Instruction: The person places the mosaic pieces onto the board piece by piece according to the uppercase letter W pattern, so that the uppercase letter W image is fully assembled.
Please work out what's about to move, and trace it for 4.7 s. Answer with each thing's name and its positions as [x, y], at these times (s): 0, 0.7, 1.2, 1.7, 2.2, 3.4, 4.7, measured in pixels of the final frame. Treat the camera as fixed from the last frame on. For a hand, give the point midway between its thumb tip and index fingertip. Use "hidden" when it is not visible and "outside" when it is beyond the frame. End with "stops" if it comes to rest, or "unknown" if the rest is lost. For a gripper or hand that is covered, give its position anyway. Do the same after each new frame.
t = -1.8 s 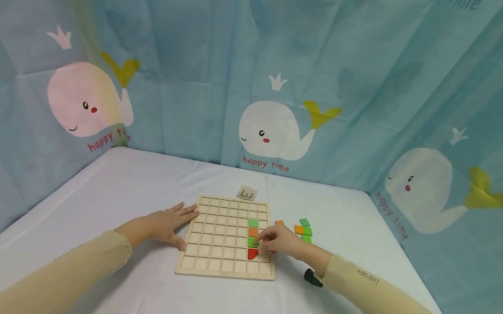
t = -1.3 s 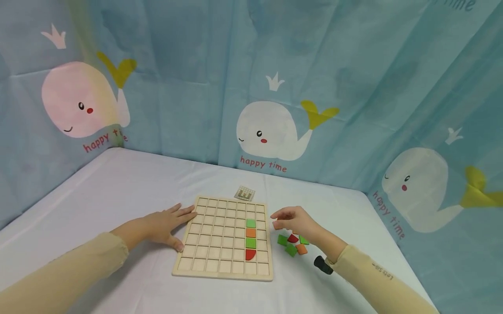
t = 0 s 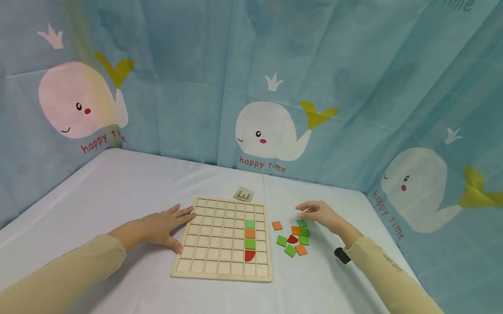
mint green square tile: [302, 223] [302, 223] [302, 223] [303, 223] [303, 223] [304, 223] [290, 220]
right hand: [294, 213] [299, 221] [298, 224] [299, 227] [300, 225] [302, 227] [286, 216]

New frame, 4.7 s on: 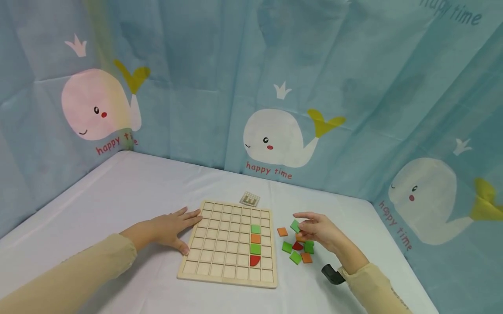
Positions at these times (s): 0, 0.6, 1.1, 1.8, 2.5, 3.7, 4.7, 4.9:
mint green square tile: [296, 226] [281, 230] [267, 239] [255, 251] [247, 256] [244, 260] stops
right hand: [292, 222] [276, 228] [261, 238] [248, 251] [241, 254] [235, 260] [270, 230] [277, 227]

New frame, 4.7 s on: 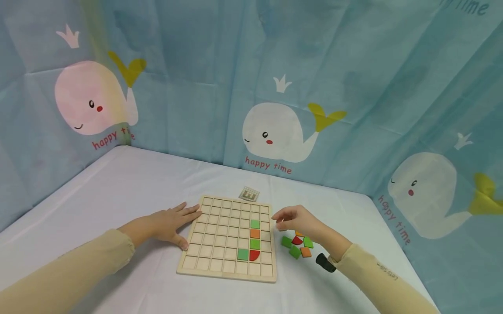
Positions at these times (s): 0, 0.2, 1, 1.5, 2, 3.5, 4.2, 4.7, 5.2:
orange square tile: [281, 228] [281, 228] [281, 228] [281, 226] [282, 226] [284, 208] [276, 209] [265, 217] [257, 224]
right hand: [269, 225] [277, 222] [279, 225] [278, 229] [279, 230] [280, 208] [271, 209] [261, 216] [252, 224]

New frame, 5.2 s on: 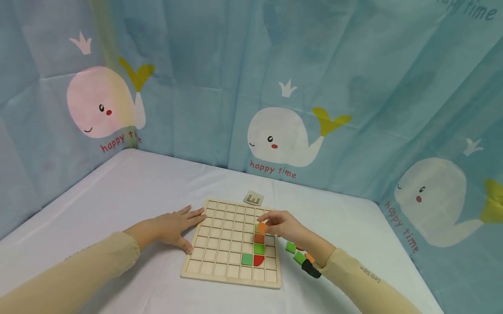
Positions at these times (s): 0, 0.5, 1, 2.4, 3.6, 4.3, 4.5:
orange square tile: [262, 229] [254, 233] [246, 236] [240, 233] [235, 258] stops
right hand: [256, 228] [249, 232] [241, 235] [234, 234] [229, 259] [248, 240] [265, 229]

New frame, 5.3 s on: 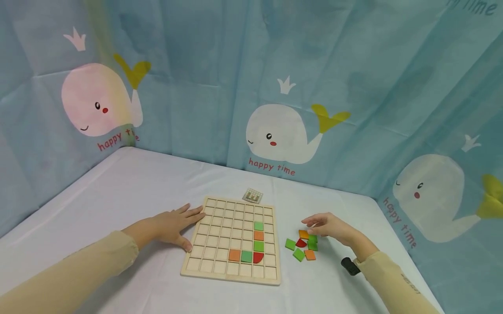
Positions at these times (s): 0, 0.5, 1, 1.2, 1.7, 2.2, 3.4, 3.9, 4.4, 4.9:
lime green square tile: [313, 237] [313, 236] [314, 237] [314, 238] [314, 237] [316, 232] [305, 225] [292, 222] [278, 223] [264, 226]
right hand: [300, 229] [307, 239] [308, 242] [308, 242] [309, 242] [311, 236] [302, 226] [289, 222] [275, 221] [261, 226]

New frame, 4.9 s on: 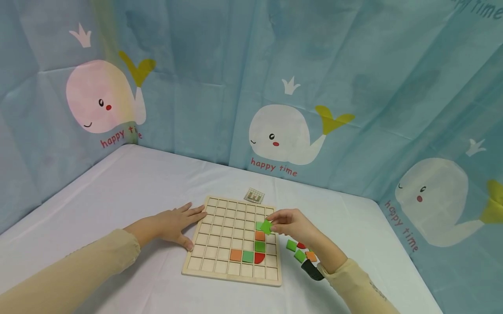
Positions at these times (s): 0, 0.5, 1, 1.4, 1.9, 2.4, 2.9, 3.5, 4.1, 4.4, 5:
lime green square tile: [266, 227] [255, 234] [249, 239] [244, 243] [238, 244] stops
right hand: [263, 226] [252, 234] [244, 239] [238, 242] [233, 243] [233, 241] [246, 233] [278, 218] [293, 223] [297, 230] [298, 238]

